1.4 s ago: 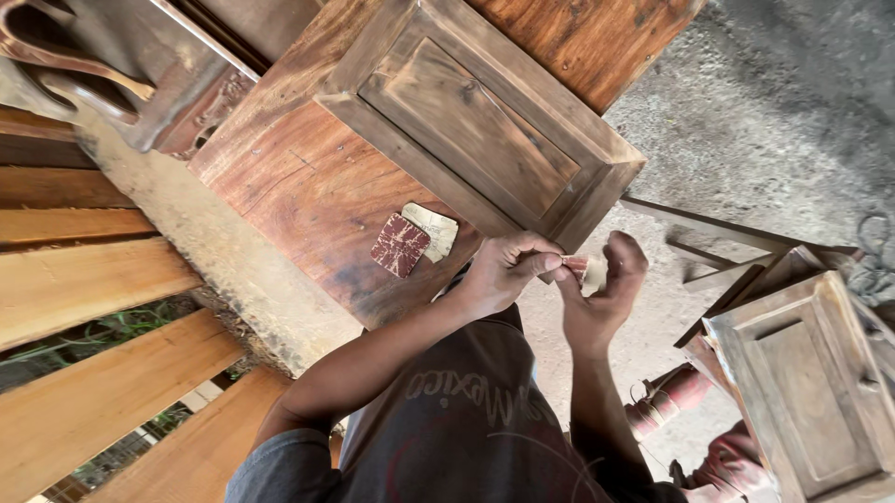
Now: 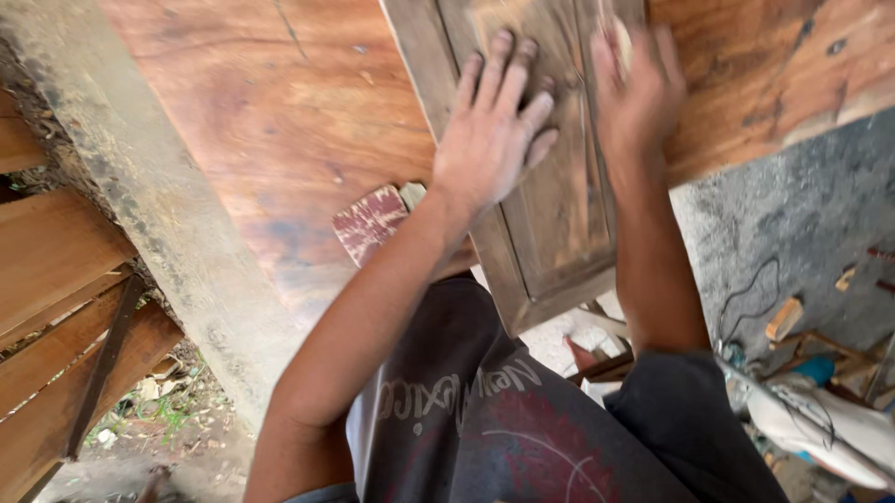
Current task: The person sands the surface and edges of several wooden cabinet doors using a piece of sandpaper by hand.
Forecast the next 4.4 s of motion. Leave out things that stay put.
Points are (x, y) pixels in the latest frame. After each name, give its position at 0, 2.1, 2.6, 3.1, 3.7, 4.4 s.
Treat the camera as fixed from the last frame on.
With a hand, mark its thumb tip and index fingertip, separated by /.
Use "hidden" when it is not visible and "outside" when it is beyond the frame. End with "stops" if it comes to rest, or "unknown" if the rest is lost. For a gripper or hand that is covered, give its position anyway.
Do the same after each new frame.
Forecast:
folded piece of sandpaper: (617, 39) hidden (604, 35) (635, 155) (666, 279) (641, 318)
left hand: (555, 137)/(547, 90) (563, 145)/(558, 103) (558, 144)/(554, 99) (557, 142)/(549, 96) (563, 164)/(562, 125) (626, 301)/(610, 297)
right hand: (608, 50)/(617, 39) outside (613, 59)/(619, 49) (612, 87)/(619, 89) (650, 269)/(651, 263) (638, 313)/(628, 307)

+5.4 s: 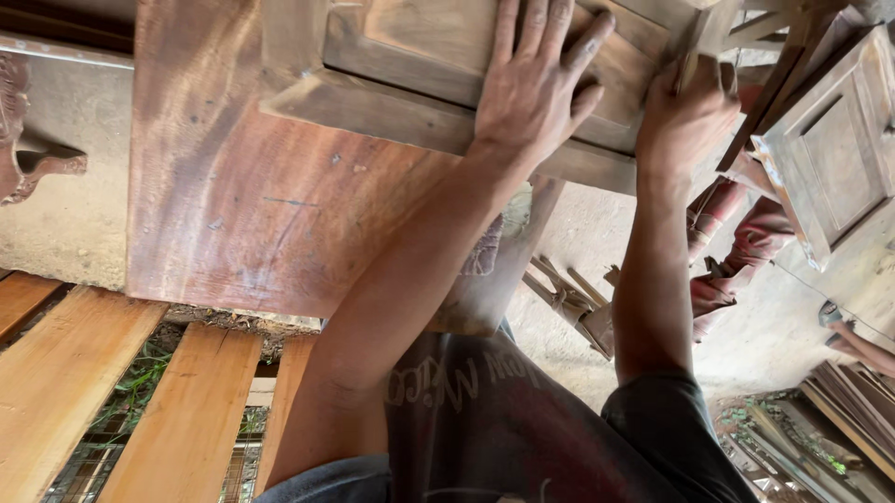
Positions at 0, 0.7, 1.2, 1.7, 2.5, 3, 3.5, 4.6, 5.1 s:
folded piece of sandpaper: (688, 70) (691, 50) hidden hidden hidden hidden outside hidden hidden
left hand: (603, 86)/(610, 8) (599, 88)/(606, 14) (595, 93)/(602, 17) (594, 96)/(603, 25) (402, 58)/outside (390, 51)/outside (368, 38)/outside (358, 42)/outside (356, 42)/outside
right hand: (690, 62)/(694, 57) (696, 39)/(693, 37) (688, 25)/(707, 20) (682, 27)/(686, 30) unknown

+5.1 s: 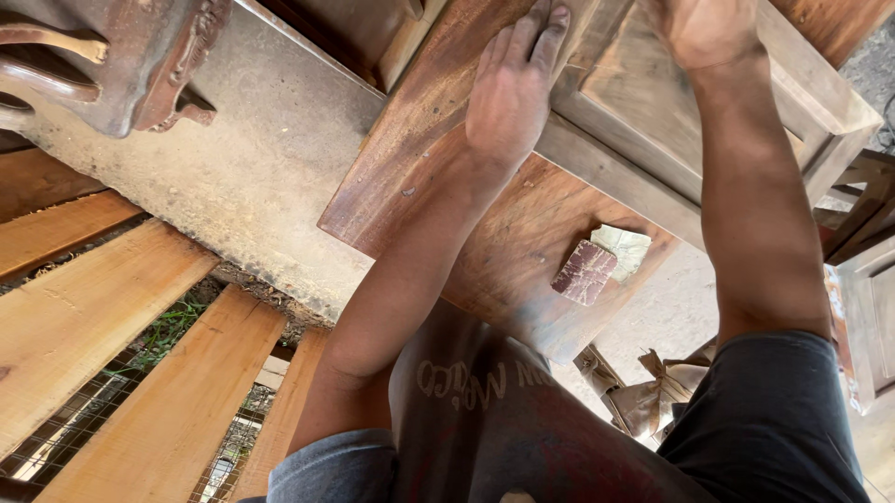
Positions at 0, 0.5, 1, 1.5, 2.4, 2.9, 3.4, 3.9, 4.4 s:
folded piece of sandpaper: hidden hidden (576, 77) (592, 81) (597, 85) (873, 137) (810, 266) (764, 360) (728, 432)
left hand: (547, 57)/(558, 7) (541, 50)/(558, 1) (544, 32)/outside (535, 10)/outside (485, 5)/outside (632, 34)/outside (729, 87)/(780, 24) (721, 62)/outside (694, 336)/(721, 299)

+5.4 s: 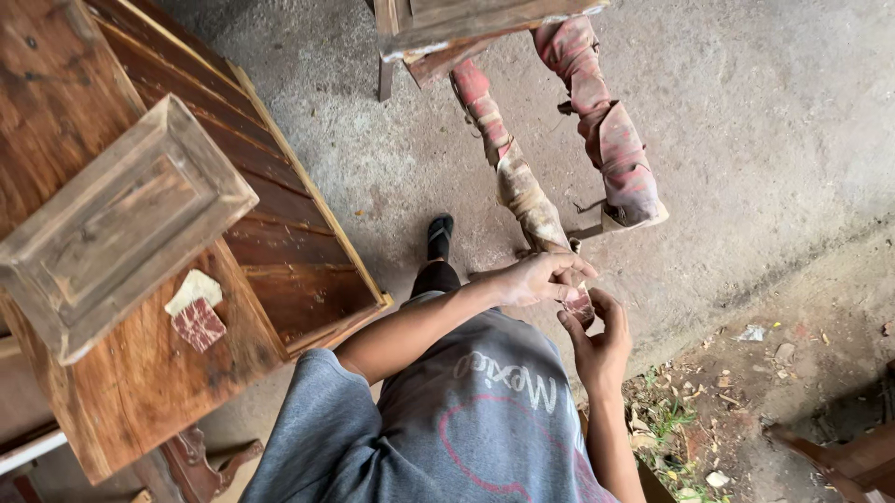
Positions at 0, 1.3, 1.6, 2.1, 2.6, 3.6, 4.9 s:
folded piece of sandpaper: (578, 299) (588, 464) (598, 432) (515, 472) (560, 436) (575, 446) hidden
reddish-brown cabinet door: (454, 53) (600, 61) (616, 195) (637, 237) (641, 241) (645, 245) (601, 220)
left hand: (577, 295)/(592, 275) (541, 96)/(546, 71) (570, 170)/(568, 161) (579, 203)/(585, 209) (579, 258)/(585, 238) (593, 265)/(603, 247) (613, 239)/(609, 227)
right hand: (563, 315)/(591, 294) (584, 444)/(583, 458) (595, 425)/(598, 435) (516, 454)/(510, 463) (561, 427)/(558, 435) (577, 446)/(579, 435) (623, 234)/(628, 206)

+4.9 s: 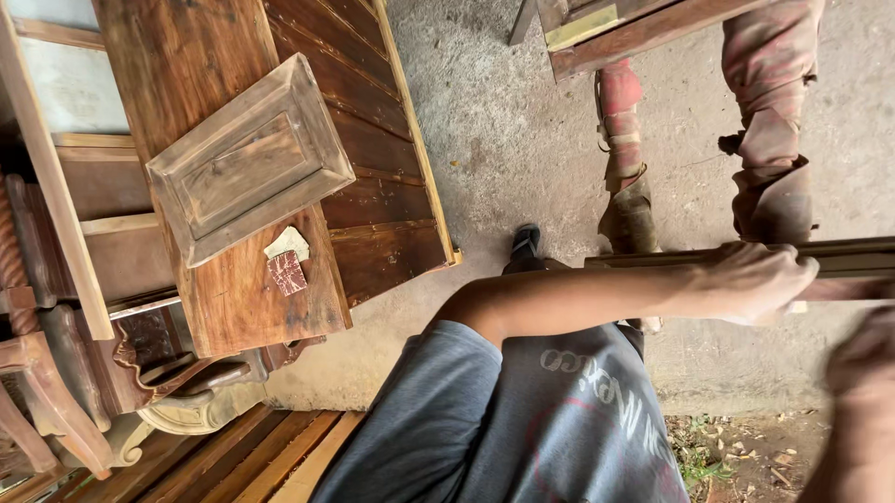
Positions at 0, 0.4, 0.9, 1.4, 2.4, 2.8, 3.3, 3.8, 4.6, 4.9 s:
folded piece of sandpaper: hidden (834, 262) outside outside outside outside outside outside outside outside
reddish-brown cabinet door: (783, 272) (753, 256) (812, 279) (834, 299) (795, 302) (808, 301) (855, 312) (837, 309) (827, 319) (834, 311)
left hand: (787, 294)/(786, 278) (798, 276)/(787, 275) (756, 294)/(765, 286) (755, 325)/(774, 297) (816, 317)/(851, 284) (812, 326)/(873, 287) (815, 335)/(878, 300) (804, 355)/(866, 294) (839, 334)/(885, 301) (858, 323)/(891, 290)
right hand: (822, 310)/(845, 277) (751, 309)/(761, 279) outside outside outside outside outside outside outside outside

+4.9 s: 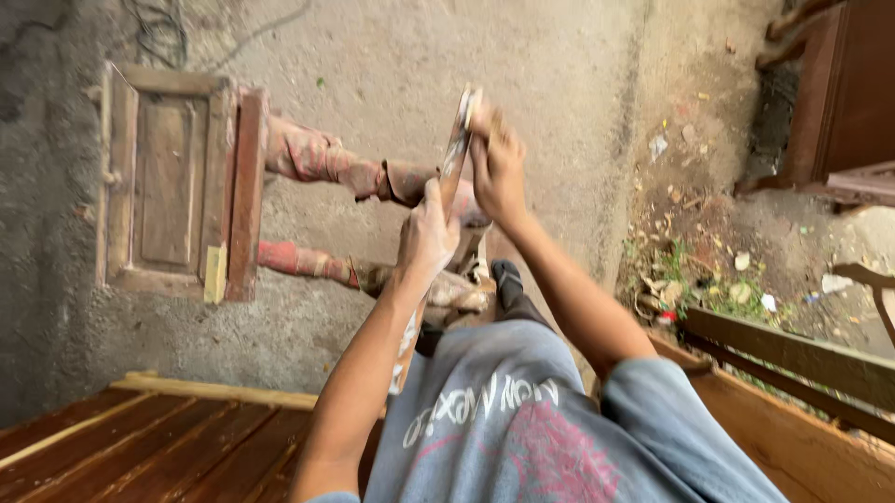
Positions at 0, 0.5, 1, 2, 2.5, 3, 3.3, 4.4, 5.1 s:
folded piece of sandpaper: (482, 120) (525, 112) (485, 43) (485, 77) (470, 28) (476, 54) (484, 40) (472, 56) (505, 63)
reddish-brown cabinet door: (441, 217) (435, 203) (458, 161) (454, 151) (453, 157) (456, 161) (458, 157) (456, 166) (453, 151)
left hand: (452, 207)/(434, 179) (442, 177)/(419, 149) (457, 129)/(444, 115) (454, 100)/(434, 92) (457, 115)/(440, 95) (451, 105)/(436, 97) (454, 108)/(437, 91) (451, 110)/(435, 95) (458, 109)/(434, 99)
right hand: (478, 141)/(472, 126) (527, 123)/(527, 90) (478, 73)/(473, 39) (490, 92)/(478, 58) (482, 49)/(464, 21) (476, 70)/(466, 34) (483, 62)/(470, 27) (473, 62)/(454, 30) (504, 74)/(479, 47)

